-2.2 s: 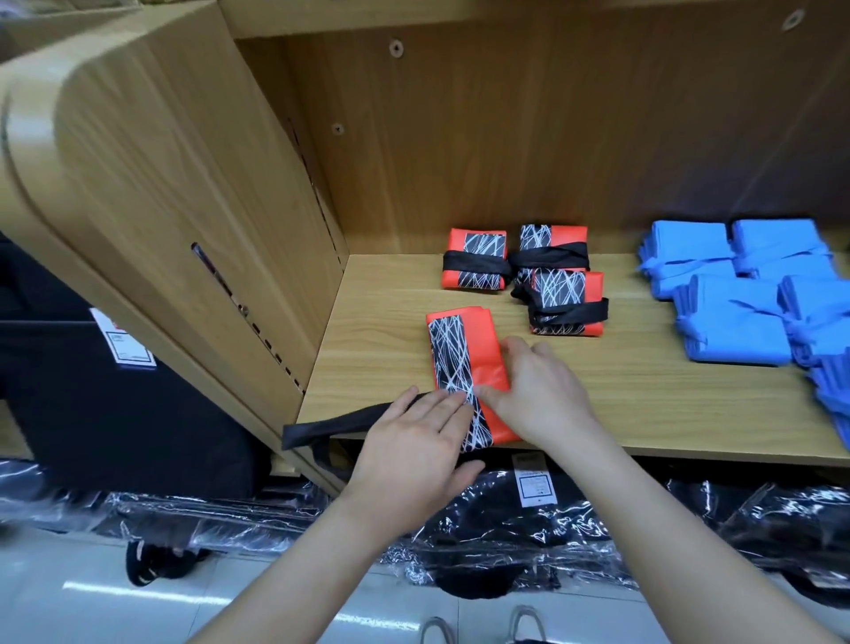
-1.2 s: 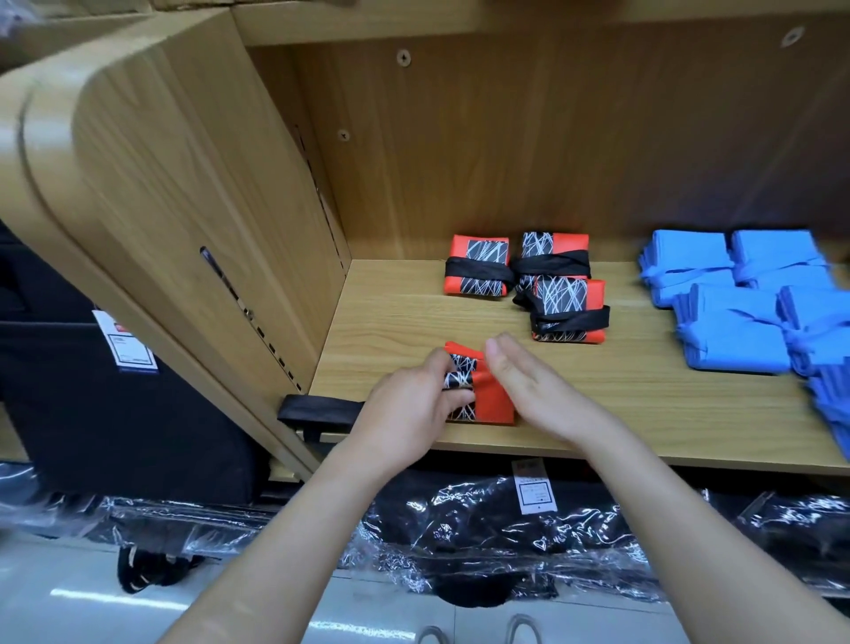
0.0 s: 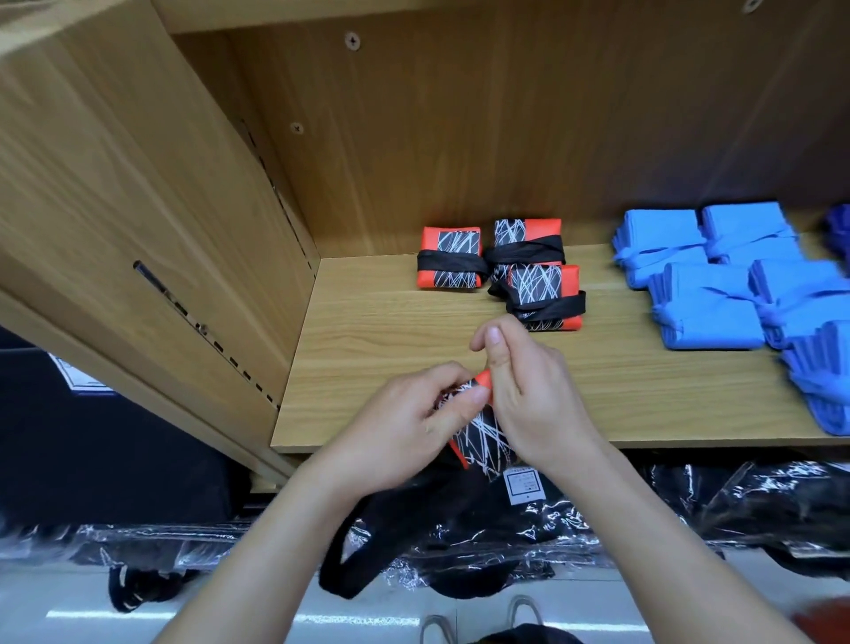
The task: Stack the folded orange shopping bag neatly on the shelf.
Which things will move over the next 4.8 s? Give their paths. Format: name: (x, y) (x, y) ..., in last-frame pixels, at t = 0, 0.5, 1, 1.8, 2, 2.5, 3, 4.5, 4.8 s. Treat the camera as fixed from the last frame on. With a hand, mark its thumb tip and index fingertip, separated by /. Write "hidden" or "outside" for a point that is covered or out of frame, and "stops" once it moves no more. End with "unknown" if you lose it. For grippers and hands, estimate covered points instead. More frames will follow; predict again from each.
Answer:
orange shopping bag with black handles: (481, 418) (493, 400) (549, 380) (599, 353) (630, 353) (560, 379) (508, 404) (544, 431) (558, 425)
left hand: (489, 388)/(475, 407) (491, 415)/(471, 376) (422, 374)/(432, 378) (453, 408)/(481, 369) (438, 442)/(438, 446) (388, 304)/(433, 271) (468, 272)/(451, 246) (517, 340)/(490, 281) (448, 338)/(452, 323)
right hand: (490, 327)/(473, 350) (480, 414)/(491, 385) (531, 398)/(566, 363) (566, 352)/(569, 335) (605, 349)/(595, 333) (540, 380)/(522, 313) (479, 395)/(436, 366) (495, 416)/(456, 342) (501, 371)/(488, 370)

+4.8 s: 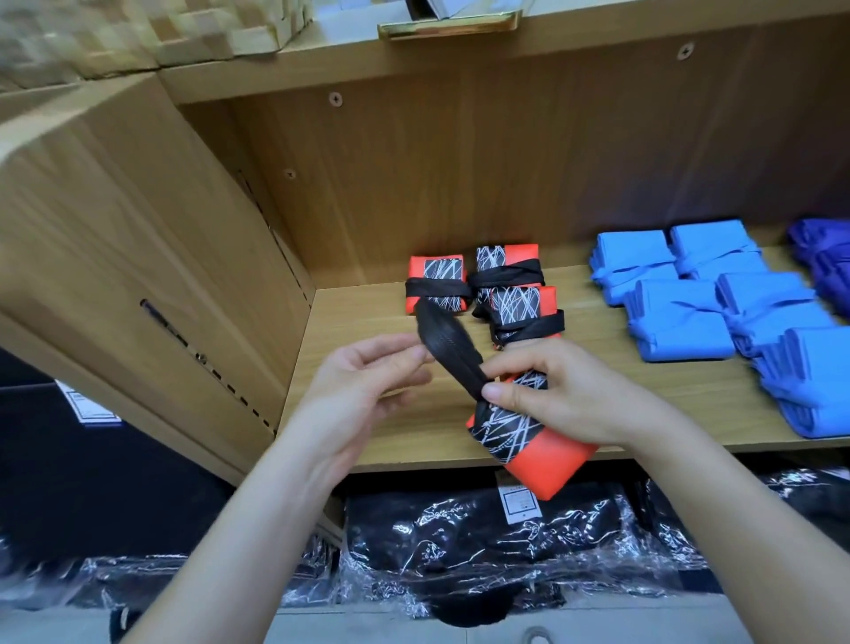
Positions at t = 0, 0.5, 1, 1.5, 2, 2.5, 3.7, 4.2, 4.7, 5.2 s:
orange shopping bag with black handles: (531, 436) (576, 440) (527, 436) (503, 422) (503, 391) (495, 362) (493, 334) (474, 347) (480, 364) (437, 345)
left hand: (426, 358)/(430, 344) (454, 418)/(426, 436) (443, 336)/(446, 290) (444, 354)/(443, 335) (457, 358)/(441, 369) (483, 408)/(443, 373) (477, 372)/(468, 362) (468, 349)/(447, 318) (448, 366)/(424, 330) (424, 336)/(406, 318)
right hand: (477, 387)/(464, 387) (504, 402)/(487, 409) (489, 408)/(469, 334) (471, 401)/(462, 375) (490, 371)/(483, 340) (489, 324)/(487, 317) (487, 322)/(512, 284) (492, 319)/(486, 294) (477, 367)/(478, 315) (507, 344)/(503, 310)

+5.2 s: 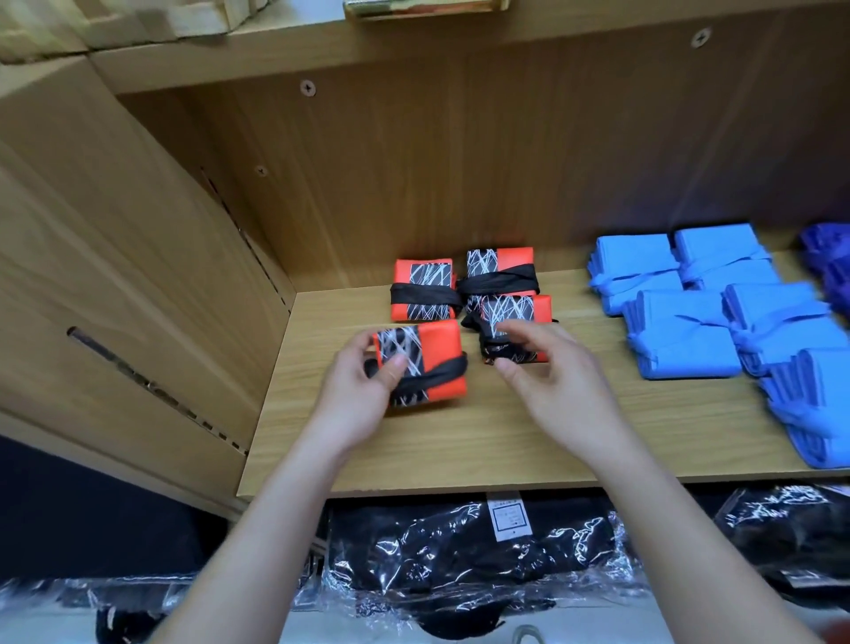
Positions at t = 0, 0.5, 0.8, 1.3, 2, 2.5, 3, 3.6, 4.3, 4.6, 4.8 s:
orange shopping bag with black handles: (421, 363) (426, 336) (415, 337) (419, 340) (415, 311) stops
left hand: (408, 352)/(390, 329) (417, 319)/(405, 302) (415, 319)/(388, 292) (422, 318)/(396, 287) (579, 465)/(601, 461) outside outside outside outside outside outside
right hand: (497, 362)/(493, 325) (491, 367)/(498, 317) (473, 356)/(511, 295) (514, 338)/(548, 277) (789, 564)/(773, 554) outside outside outside outside outside outside

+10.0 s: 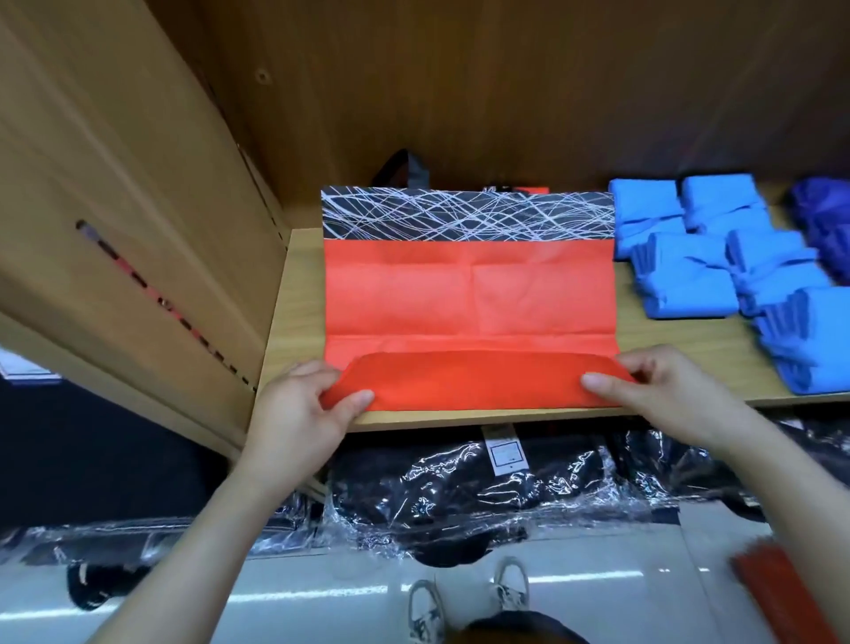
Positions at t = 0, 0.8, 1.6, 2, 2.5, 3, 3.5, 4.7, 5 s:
orange shopping bag with black handles: (470, 303) (464, 310) (476, 327) (464, 345) (463, 349) (460, 351) (460, 370) (476, 358) (455, 370)
left hand: (370, 389)/(357, 390) (385, 420)/(370, 378) (346, 351)/(337, 356) (344, 355)/(318, 368) (365, 377)/(365, 345) (365, 413)/(399, 356) (350, 373)/(329, 368) (384, 452)/(453, 379) (404, 443)/(462, 377)
right hand: (578, 386)/(575, 394) (581, 380)/(547, 360) (591, 355)/(607, 356) (581, 328)/(604, 317) (583, 305)/(608, 324) (549, 425)/(530, 356) (565, 346)/(574, 344) (487, 242)/(468, 167) (490, 288)/(446, 211)

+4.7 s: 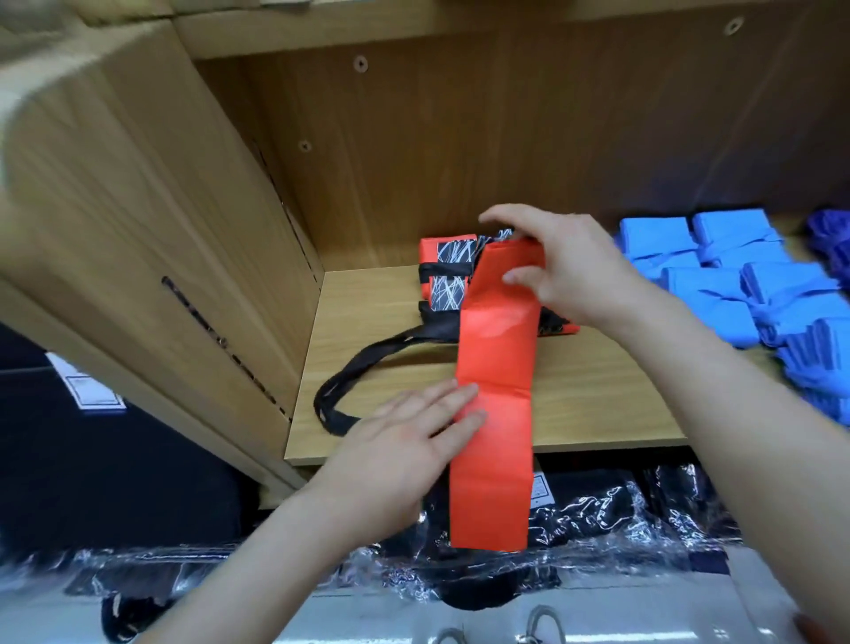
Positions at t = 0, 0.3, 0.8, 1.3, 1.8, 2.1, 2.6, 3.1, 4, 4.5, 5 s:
orange shopping bag with black handles: (495, 389) (477, 401) (483, 381) (478, 397) (475, 398) (474, 387) (476, 392) (481, 398) (508, 401) (535, 377) (539, 379)
left hand: (410, 480)/(475, 409) (429, 472)/(483, 408) (470, 401)/(448, 393) (474, 421)/(441, 402) (452, 509)/(465, 423) (447, 425)/(483, 399) (456, 383)/(448, 342) (489, 402)/(481, 371) (453, 429)/(466, 397) (368, 395)/(365, 377) (419, 472)/(435, 453)
right hand: (503, 281)/(483, 216) (508, 323)/(465, 254) (498, 416)/(520, 442) (481, 402)/(510, 339) (473, 394)/(495, 356) (476, 368)/(475, 341) (475, 348)/(464, 364) (525, 346)/(505, 338) (500, 411)/(494, 371) (526, 393)/(521, 376) (532, 390)/(513, 367)

